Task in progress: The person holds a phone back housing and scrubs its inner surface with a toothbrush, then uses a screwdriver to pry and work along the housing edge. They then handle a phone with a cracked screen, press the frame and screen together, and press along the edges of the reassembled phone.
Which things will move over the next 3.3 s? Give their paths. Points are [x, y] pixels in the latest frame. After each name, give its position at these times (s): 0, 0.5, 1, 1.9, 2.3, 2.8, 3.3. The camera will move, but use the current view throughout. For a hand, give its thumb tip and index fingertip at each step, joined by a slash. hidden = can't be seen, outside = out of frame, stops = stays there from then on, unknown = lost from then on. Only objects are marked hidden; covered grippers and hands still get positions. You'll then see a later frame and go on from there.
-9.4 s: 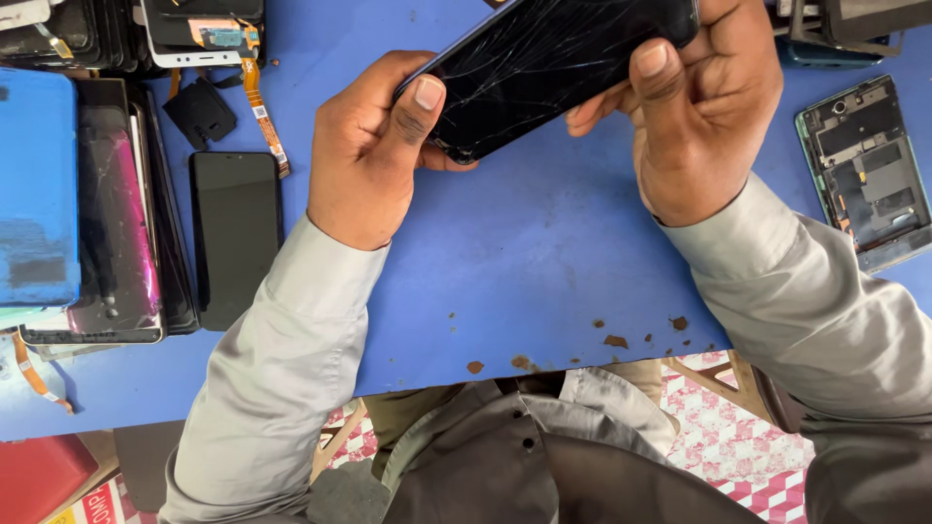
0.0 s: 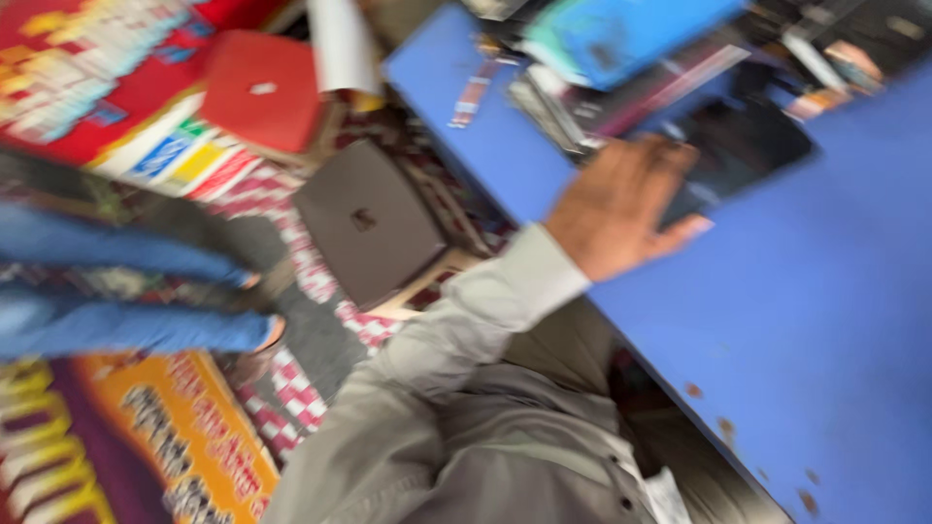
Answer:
purple phone with cracked screen: [724, 163] [752, 210] [842, 319] [852, 325] [813, 320] [802, 322] [826, 326]
left hand: [702, 225]/[682, 145] [703, 268]/[707, 177] [789, 343]/[793, 262] [782, 295]/[768, 273] [765, 267]/[726, 275] [766, 265]/[730, 270] [774, 287]/[768, 259]

